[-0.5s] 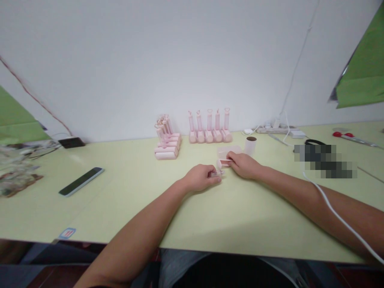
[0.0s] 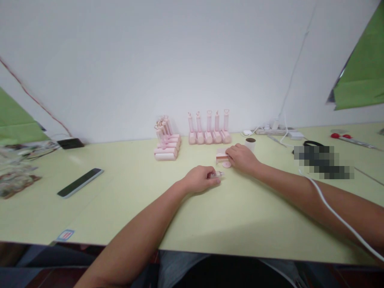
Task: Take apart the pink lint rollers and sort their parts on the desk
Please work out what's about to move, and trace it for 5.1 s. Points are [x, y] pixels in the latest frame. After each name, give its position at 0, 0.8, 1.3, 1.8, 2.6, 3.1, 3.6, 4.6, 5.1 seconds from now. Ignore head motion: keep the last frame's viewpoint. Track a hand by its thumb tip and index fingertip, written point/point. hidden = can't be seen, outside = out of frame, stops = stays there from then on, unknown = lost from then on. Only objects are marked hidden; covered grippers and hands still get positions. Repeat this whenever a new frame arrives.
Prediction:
clear pink handle tube: [218, 174] [218, 175] [219, 175] [219, 173] [236, 168] [255, 148] [256, 151] [253, 150] [253, 150]
left hand: [220, 182]/[213, 180] [220, 182]/[213, 180] [221, 183]/[213, 180] [221, 181]/[217, 169] [233, 179]/[219, 181] [227, 182]/[222, 182] [225, 188]/[222, 178] [225, 183]/[225, 181] [226, 182]/[222, 176]
right hand: [229, 156]/[230, 157] [233, 159]/[233, 158] [241, 162]/[236, 160] [228, 168]/[224, 165] [231, 165]/[228, 169] [250, 148]/[249, 145] [253, 154]/[259, 157] [251, 158]/[253, 152] [254, 148]/[257, 153]

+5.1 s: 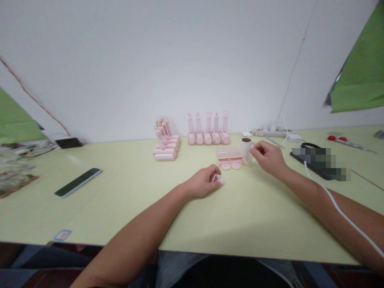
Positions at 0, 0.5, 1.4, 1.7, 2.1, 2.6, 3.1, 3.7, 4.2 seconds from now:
pink heart-loop handle cap: [218, 179] [230, 181] [245, 160] stops
left hand: [224, 183]/[220, 177] [229, 191]/[229, 176] [225, 188]/[226, 178] [225, 188]/[226, 181] [225, 189]/[226, 184] [225, 189]/[225, 186] stops
right hand: [252, 149]/[255, 154] [234, 182]/[236, 184] [249, 159]/[251, 161] [252, 157]/[251, 159] [252, 159]/[247, 153] [256, 159]/[248, 152] [256, 158]/[248, 151] [255, 154]/[249, 155] [248, 161]/[245, 160]

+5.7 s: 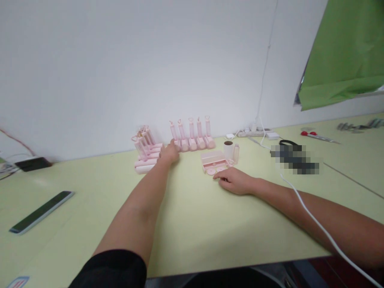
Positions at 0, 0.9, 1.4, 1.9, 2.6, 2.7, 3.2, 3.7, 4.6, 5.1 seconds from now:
pink roller head frame: [177, 146] [179, 157] [181, 163] [181, 157] [154, 156] [154, 156] [167, 166] [195, 180] [190, 214] [196, 218]
clear pink handle with heart loop: [173, 131] [166, 147] [160, 158] [157, 184] [129, 178] [130, 180] [144, 185] [211, 167] [202, 246] [205, 254]
translucent roller cover: hidden hidden hidden [193, 152] hidden hidden hidden [184, 166] stops
white adhesive roll: hidden hidden hidden hidden [161, 149] [160, 150] [174, 161] [187, 183] [193, 200] [196, 204]
left hand: [176, 152]/[173, 140] [177, 160]/[177, 155] [177, 171]/[173, 167] [167, 177]/[165, 169] [136, 169]/[141, 165] [138, 170]/[142, 167] [157, 172]/[156, 173] [181, 167]/[176, 164] [196, 209]/[197, 202] [199, 214]/[202, 207]
right hand: [222, 182]/[214, 180] [222, 183]/[214, 182] [222, 182]/[214, 181] [195, 165]/[191, 144] [188, 167]/[181, 158] [188, 169]/[184, 161] [189, 167]/[180, 153] [196, 178]/[197, 174] [201, 204]/[203, 192] [209, 209]/[210, 196]

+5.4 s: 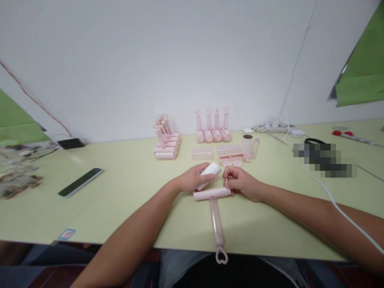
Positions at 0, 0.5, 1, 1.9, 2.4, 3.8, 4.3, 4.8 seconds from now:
clear pink handle with heart loop: [217, 222] [230, 225] stops
white adhesive roll: [208, 174] [210, 173] [212, 171] [213, 172] [210, 172] [184, 147] stops
left hand: [215, 179]/[214, 176] [208, 182]/[209, 164] [210, 174]/[201, 163] [210, 172]/[199, 165] [208, 172]/[197, 169] [186, 144]/[182, 139] [193, 164]/[190, 160] [211, 171]/[208, 170]
right hand: [225, 187]/[226, 179] [226, 174]/[223, 164] [226, 177]/[218, 169] [226, 175]/[221, 170] [227, 176]/[220, 169] [226, 174]/[224, 169] [226, 174]/[223, 169] [228, 178]/[220, 169]

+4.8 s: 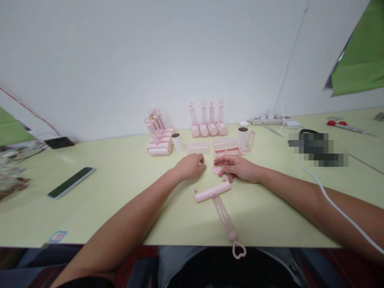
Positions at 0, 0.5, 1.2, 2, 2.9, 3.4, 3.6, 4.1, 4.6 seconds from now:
pink roller head frame: [213, 191] [213, 191] [213, 191] [202, 173] [202, 170] [200, 175] [194, 165] [200, 153] [202, 155]
clear pink handle with heart loop: [226, 218] [226, 218] [226, 218] [222, 182] [216, 173] [217, 178] [214, 168] [216, 175] [216, 174]
round pink end disc: [217, 170] [212, 166] [206, 164] stops
left hand: [206, 167]/[203, 165] [214, 167]/[208, 168] [204, 146]/[200, 143] [211, 166]/[202, 175] [206, 168]/[212, 166] [205, 174]/[211, 174] [197, 164]/[199, 165] [200, 153]/[197, 153] [201, 156]/[199, 155]
right hand: [222, 173]/[215, 163] [223, 169]/[217, 159] [222, 169]/[217, 162] [219, 164]/[215, 159] [218, 183]/[215, 179] [222, 188]/[218, 186] [221, 181]/[218, 178] [219, 184]/[216, 179] [220, 184]/[215, 179]

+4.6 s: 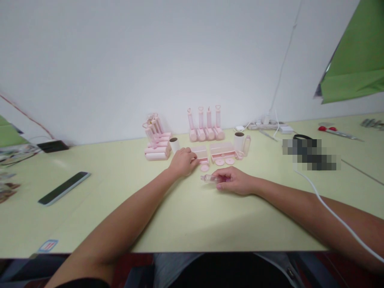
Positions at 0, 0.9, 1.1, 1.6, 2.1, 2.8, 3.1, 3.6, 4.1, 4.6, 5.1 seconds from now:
left hand: [199, 160]/[197, 160] [197, 173]/[193, 164] [201, 172]/[195, 165] [207, 170]/[199, 166] [205, 165]/[197, 164] [205, 163]/[200, 160] [205, 163]/[200, 159] [200, 170]/[196, 154] [193, 170]/[189, 156] [193, 169]/[189, 156] [204, 174]/[206, 166]

